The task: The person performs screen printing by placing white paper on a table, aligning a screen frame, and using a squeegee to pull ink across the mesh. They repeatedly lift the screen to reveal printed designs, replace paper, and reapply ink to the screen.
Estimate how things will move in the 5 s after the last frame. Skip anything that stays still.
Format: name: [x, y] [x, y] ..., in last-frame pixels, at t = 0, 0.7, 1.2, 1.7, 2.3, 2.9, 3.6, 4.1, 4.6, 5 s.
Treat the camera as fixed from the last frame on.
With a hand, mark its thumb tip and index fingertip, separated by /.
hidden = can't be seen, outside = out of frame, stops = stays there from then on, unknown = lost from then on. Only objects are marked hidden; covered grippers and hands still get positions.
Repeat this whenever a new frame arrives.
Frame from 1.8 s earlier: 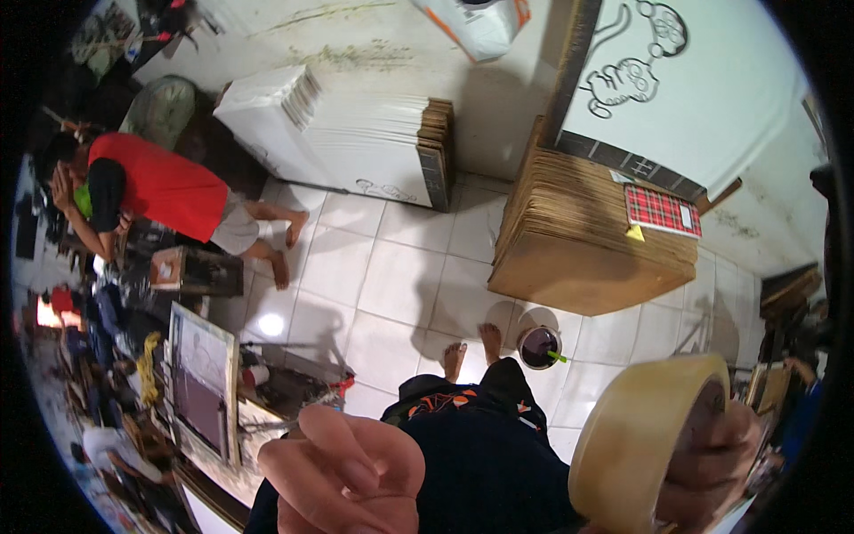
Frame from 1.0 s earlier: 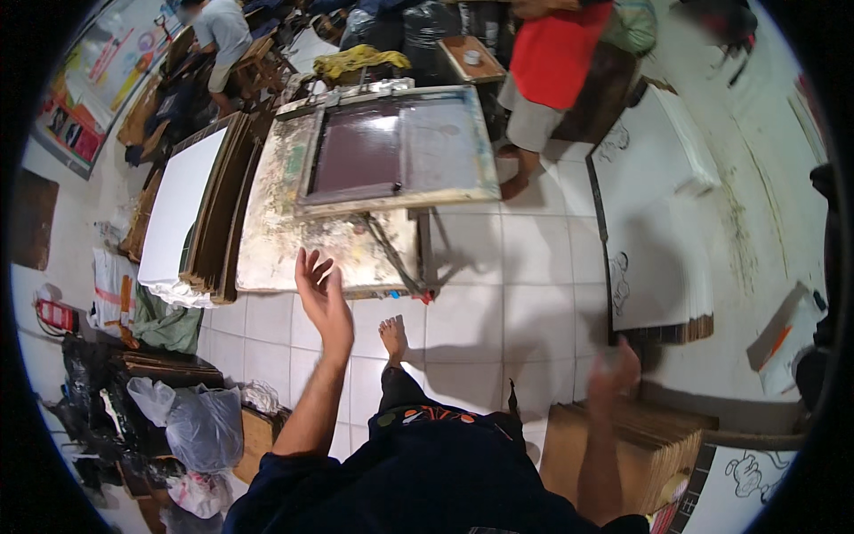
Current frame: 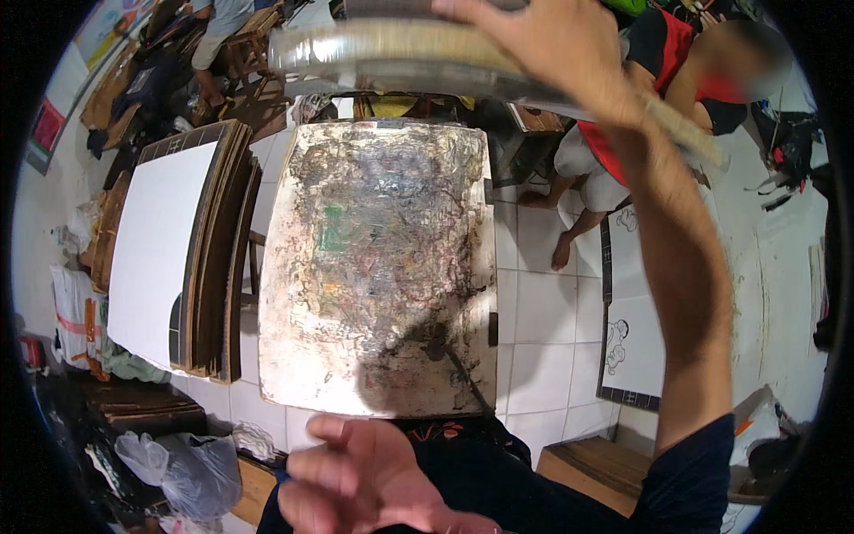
wooden screen printing frame: [487, 67] [509, 35] [525, 24] [531, 24] [517, 20] [493, 19] [501, 48] [500, 69] [499, 58] [508, 66]
ink-stained squeegee: [427, 7] hidden hidden hidden hidden hidden outside [518, 3] outside hidden
board with white sheet: [164, 247] [164, 247] [164, 247] [164, 247] [164, 247] [164, 247] [164, 247] [163, 264] [161, 268] [278, 316]
left hand: [486, 524]/outside [482, 137]/[476, 134] [506, 66]/[507, 66] [500, 60]/[508, 62] [502, 70]/[511, 73] [517, 92]/[494, 78] [381, 354]/[374, 334] [201, 353]/[194, 338] [224, 347]/[229, 311] [213, 413]/[207, 424]
right hand: [462, 11]/[516, 36] outside outside outside outside outside outside [541, 12]/outside outside outside

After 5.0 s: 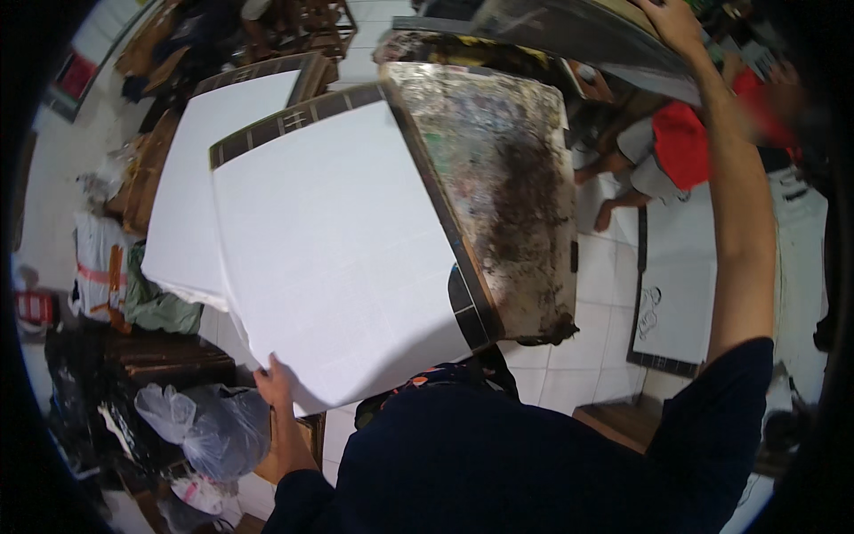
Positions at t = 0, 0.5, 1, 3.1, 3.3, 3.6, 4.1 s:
wooden screen printing frame: [594, 37] [618, 71] [617, 56] hidden [602, 13] [600, 95] [544, 183]
ink-stained squeegee: hidden hidden hidden hidden hidden [589, 49] [525, 226]
board with white sheet: [347, 247] [413, 231] [452, 233] [451, 212] [457, 203] [441, 217] [441, 217]
left hand: [267, 350]/[255, 364] [298, 292]/[293, 311] [353, 294]/[322, 297] [498, 98]/[474, 76] [510, 97]/[485, 74] [514, 121]/[524, 103] [462, 250]/[450, 251]

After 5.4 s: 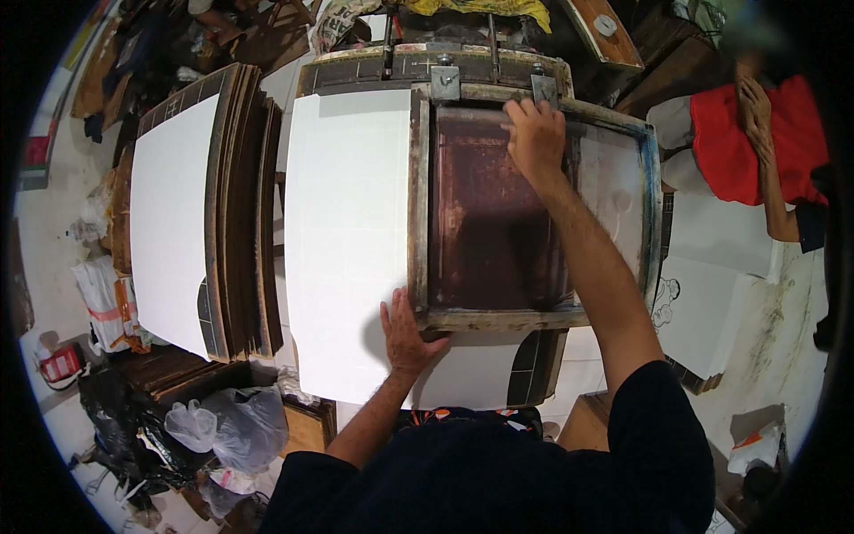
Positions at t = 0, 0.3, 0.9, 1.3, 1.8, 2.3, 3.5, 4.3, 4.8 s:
wooden screen printing frame: [534, 207] [534, 207] [538, 205] [537, 206] [533, 211] [533, 213] [629, 63] outside outside
ink-stained squeegee: [504, 117] [509, 184] [505, 297] [504, 286] [504, 99] [508, 126] hidden hidden hidden
board with white sheet: [176, 220] [176, 220] [176, 220] [176, 220] [176, 220] [176, 220] [176, 220] [178, 228] [281, 250]
left hand: [446, 338]/[403, 293] [447, 332]/[404, 291] [442, 309]/[402, 276] [437, 315]/[398, 276] [429, 327]/[398, 286] [429, 330]/[398, 288] [229, 278]/[221, 259] [222, 340]/[216, 312] [211, 358]/[205, 365]
right hand: [510, 130]/[507, 113] [513, 194]/[510, 174] [508, 299]/[507, 288] [502, 292]/[504, 275] [506, 112]/[509, 94] [513, 135]/[509, 120] [685, 69]/[755, 89] unknown

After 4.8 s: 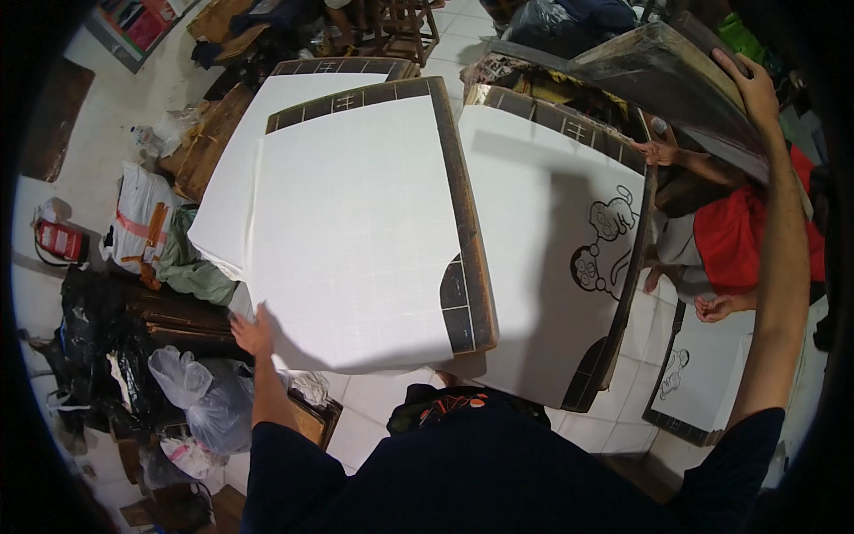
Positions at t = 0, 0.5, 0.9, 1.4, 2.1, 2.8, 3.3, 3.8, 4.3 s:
wooden screen printing frame: [674, 93] [674, 97] [697, 114] [693, 116] [700, 125] [695, 80] [696, 84] [697, 88] [665, 219]
ink-stained squeegee: [707, 43] hidden hidden hidden hidden hidden hidden hidden [654, 228]
board with white sheet: [367, 234] [366, 245] [462, 251] [510, 268] [510, 261] [516, 247] [518, 241] [519, 248] [510, 252]
left hand: [262, 301]/[246, 308] [242, 326]/[252, 342] [327, 294]/[319, 303] [403, 326]/[375, 326] [409, 308]/[377, 304] [510, 207]/[494, 173] [590, 157]/[570, 130] [580, 161]/[565, 130] [561, 224]/[580, 218]
right hand: [721, 57]/[737, 54] [725, 59]/[742, 62] [719, 53]/[736, 74] [718, 37]/[735, 55] [717, 18]/[731, 38] outside/[722, 10] unknown

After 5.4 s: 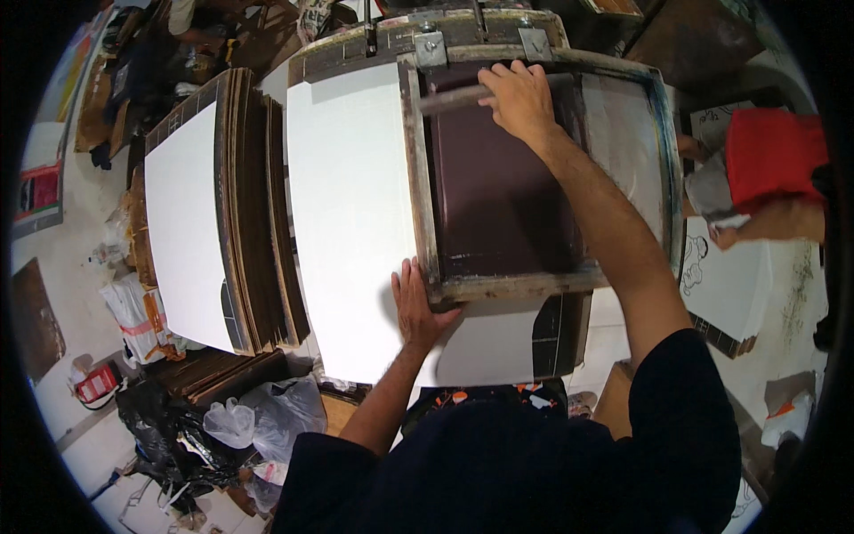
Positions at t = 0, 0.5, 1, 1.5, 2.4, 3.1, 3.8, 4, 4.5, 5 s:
wooden screen printing frame: [536, 171] [536, 171] [536, 171] [536, 171] [536, 171] [550, 179] [542, 166] [541, 167] [552, 171] [607, 82]
ink-stained squeegee: [487, 93] [531, 239] [523, 210] [510, 128] [518, 267] [522, 258] [511, 125] [499, 73] [521, 280] [615, 133]
left hand: [462, 306]/[415, 265] [460, 291]/[417, 256] [463, 295]/[418, 259] [460, 308]/[418, 266] [460, 292]/[419, 256] [452, 295]/[410, 259] [454, 299]/[413, 261] [450, 300]/[412, 261] [451, 293]/[413, 254] [354, 231]/[282, 174]
right hand: [492, 104]/[485, 84] [525, 242]/[523, 232] [513, 211]/[519, 201] [514, 135]/[506, 117] [522, 277]/[514, 259] [518, 258]/[518, 243] [511, 128]/[503, 112] [506, 81]/[496, 65] [530, 282]/[518, 264] [557, 165]/[671, 118]

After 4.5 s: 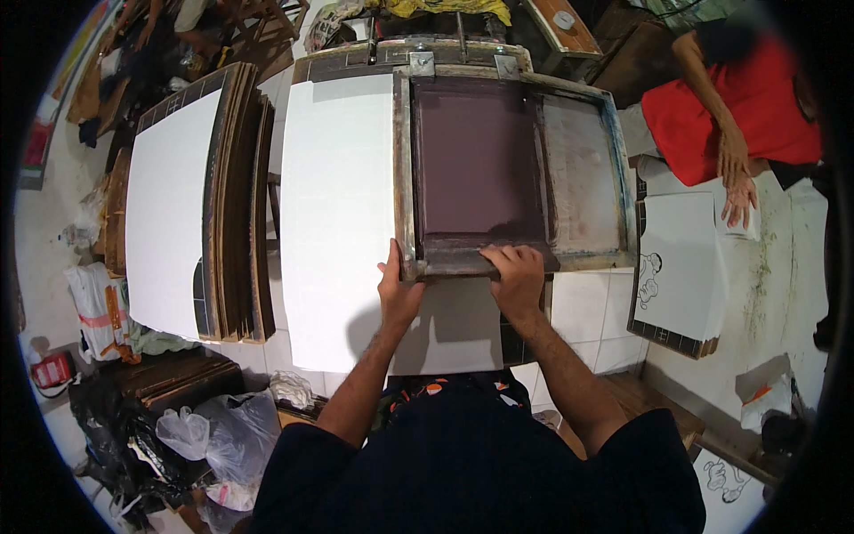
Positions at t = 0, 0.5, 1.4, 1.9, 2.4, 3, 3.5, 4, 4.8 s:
wooden screen printing frame: [514, 171] [560, 88] outside outside outside [586, 3] hidden hidden [521, 181]
ink-stained squeegee: [488, 260] [554, 80] outside outside hidden hidden hidden hidden [502, 260]
board with white sheet: [173, 211] [173, 211] [173, 226] [282, 256] [315, 245] [407, 233] [405, 226] [412, 219] [386, 245]
left hand: [422, 280]/[390, 238] [355, 183]/[303, 128] [217, 312]/[217, 282] [220, 359]/[221, 375] [213, 332]/[219, 343] [315, 316]/[290, 318] [309, 303]/[279, 306] [315, 296]/[283, 289] [399, 270]/[380, 237]
right hand: [496, 263]/[486, 244] [522, 99]/[587, 72] outside unknown

